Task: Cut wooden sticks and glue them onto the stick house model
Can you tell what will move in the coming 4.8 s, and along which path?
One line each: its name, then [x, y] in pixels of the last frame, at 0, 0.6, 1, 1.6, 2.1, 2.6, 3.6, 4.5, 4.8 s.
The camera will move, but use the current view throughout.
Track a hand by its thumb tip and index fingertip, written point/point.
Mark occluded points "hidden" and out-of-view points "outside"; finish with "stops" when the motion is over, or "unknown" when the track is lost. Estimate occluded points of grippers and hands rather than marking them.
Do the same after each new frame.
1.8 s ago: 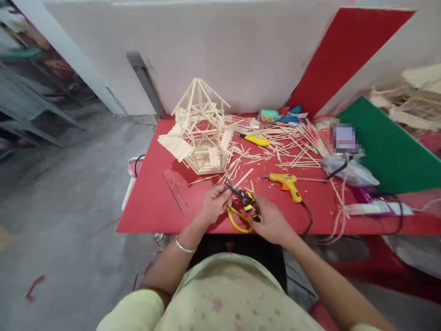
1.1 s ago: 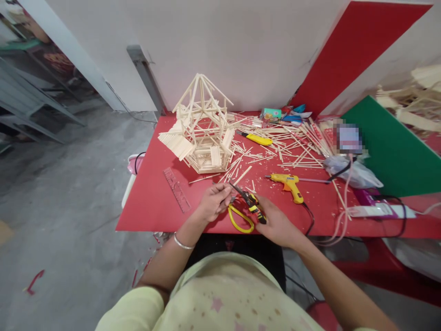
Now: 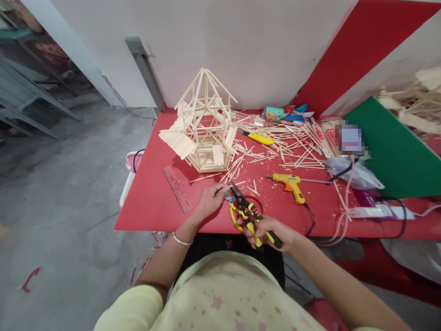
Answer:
black and yellow pliers: [251, 215] [256, 207] [265, 198] stops
short wooden stick: [225, 188] [213, 179] [218, 182] [213, 184] [219, 184] [217, 184] [214, 188] [211, 191] [207, 186]
left hand: [230, 189]/[230, 194] [217, 179]/[217, 183] [223, 182]/[222, 185] [217, 185]/[218, 189] [222, 188]/[224, 188] [221, 188]/[223, 192] [220, 192]/[218, 200] [213, 185]/[213, 189] [207, 182]/[207, 185]
right hand: [258, 236]/[242, 224] [260, 223]/[254, 216] [262, 209]/[262, 194] [247, 215]/[243, 198] [236, 212]/[239, 192] [232, 211]/[234, 194] [232, 216]/[234, 200] [234, 211]/[238, 198] [235, 212]/[235, 198]

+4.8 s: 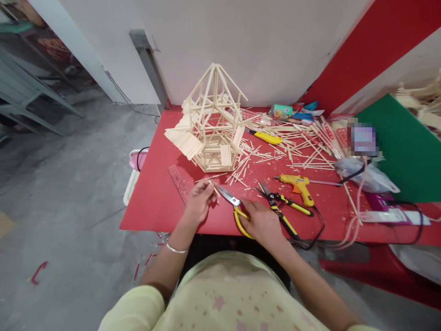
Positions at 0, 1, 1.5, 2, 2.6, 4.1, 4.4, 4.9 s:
scissors with yellow and red handles: [238, 207] [231, 206] [231, 206] [231, 206] [231, 206] [255, 209] [260, 215] [257, 213]
short wooden stick: [214, 188] [214, 170] [218, 157] [219, 157] [219, 157] [220, 193] [233, 195] [228, 195]
left hand: [215, 184]/[214, 186] [220, 158]/[218, 162] [221, 153]/[219, 163] [222, 153]/[219, 165] [222, 153]/[219, 165] [226, 194]/[226, 195] [238, 198]/[239, 201] [233, 197]/[238, 199]
right hand: [242, 214]/[242, 199] [220, 181]/[218, 187] [224, 189]/[224, 197] [228, 192]/[227, 199] [231, 194]/[229, 201] [251, 223]/[258, 199] [252, 222]/[253, 201] [246, 220]/[246, 200]

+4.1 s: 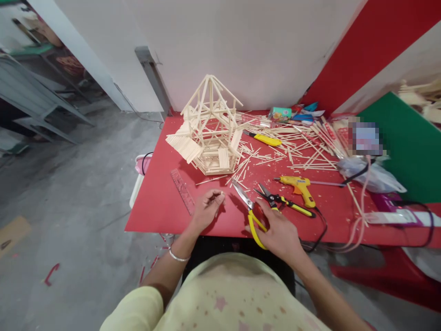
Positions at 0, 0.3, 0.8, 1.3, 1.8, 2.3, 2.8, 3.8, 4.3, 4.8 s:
short wooden stick: [218, 195] [231, 197] [226, 197] [227, 196] [224, 197] [223, 197] [224, 197] [226, 199] [219, 194] [220, 198]
left hand: [224, 196]/[224, 197] [235, 200]/[237, 202] [231, 198]/[236, 201] [232, 199]/[236, 202] [228, 198]/[233, 202] [228, 199]/[233, 203] [229, 199]/[229, 206] [227, 199]/[227, 208] [225, 197]/[225, 197] [227, 201]/[229, 201]
right hand: [250, 225]/[257, 201] [250, 224]/[251, 202] [245, 221]/[245, 202] [243, 223]/[244, 206] [242, 222]/[244, 207] [241, 223]/[243, 204] [240, 224]/[242, 206] [241, 222]/[243, 206] [239, 217]/[243, 202] [243, 215]/[244, 199]

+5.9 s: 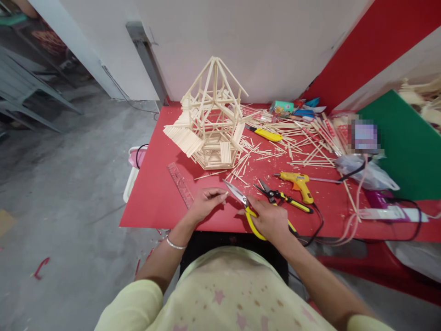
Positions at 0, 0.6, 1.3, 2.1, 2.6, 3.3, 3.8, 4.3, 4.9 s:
scissors with yellow and red handles: [248, 207] [237, 202] [237, 202] [237, 202] [237, 202] [237, 202] [237, 202] [237, 202] [256, 209]
short wooden stick: [225, 194] [216, 175] [218, 157] [219, 157] [220, 157] [220, 154] [211, 164] [229, 185] [231, 189]
left hand: [227, 196]/[228, 196] [217, 170]/[217, 176] [219, 151]/[218, 159] [221, 150]/[217, 162] [221, 150]/[217, 162] [222, 149]/[217, 163] [217, 159]/[217, 164] [233, 187]/[232, 184] [232, 191]/[234, 191]
right hand: [244, 209]/[246, 197] [237, 203]/[235, 197] [218, 165]/[217, 168] [221, 165]/[219, 167] [221, 165]/[219, 167] [243, 196]/[238, 196] [274, 200]/[269, 196] [252, 212]/[244, 199] [250, 214]/[255, 193]

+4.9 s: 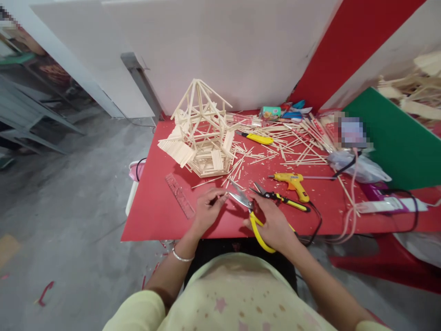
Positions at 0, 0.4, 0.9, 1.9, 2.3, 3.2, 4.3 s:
scissors with yellow and red handles: [252, 212] [244, 211] [243, 211] [244, 218] [243, 216] [244, 215] [245, 219]
short wooden stick: [225, 194] [219, 195] [219, 196] [224, 199] [220, 199] [219, 201] [217, 205]
left hand: [225, 196]/[228, 196] [224, 198]/[229, 200] [225, 199]/[231, 200] [228, 203]/[232, 205] [225, 201]/[230, 204] [226, 202]/[228, 207] [227, 208]/[221, 215]
right hand: [246, 217]/[249, 196] [240, 216]/[239, 197] [238, 221]/[239, 200] [239, 224]/[239, 210] [238, 225]/[239, 204] [238, 225]/[239, 203] [239, 231]/[237, 208]

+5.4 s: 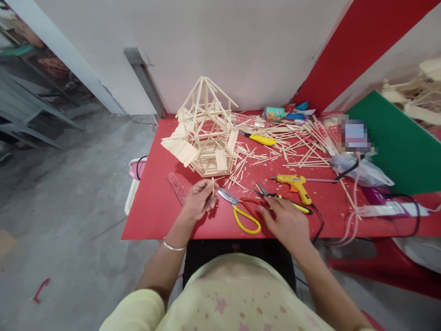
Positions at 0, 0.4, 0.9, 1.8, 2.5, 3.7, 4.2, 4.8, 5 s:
short wooden stick: [213, 188] [211, 171] [207, 166] [211, 166] stops
yellow hot glue gun: [296, 184] [295, 183] [310, 177] [233, 144] [227, 144] [228, 141] [231, 141] stops
left hand: [214, 183]/[216, 187] [212, 169]/[213, 173] [212, 170]/[210, 173] [213, 167]/[213, 169] [214, 165]/[214, 168] [215, 164]/[215, 167] stops
right hand: [266, 211]/[266, 199] [294, 193]/[303, 189] [306, 193]/[310, 194] [243, 156]/[247, 139] [242, 155]/[240, 139] [243, 151]/[241, 135] stops

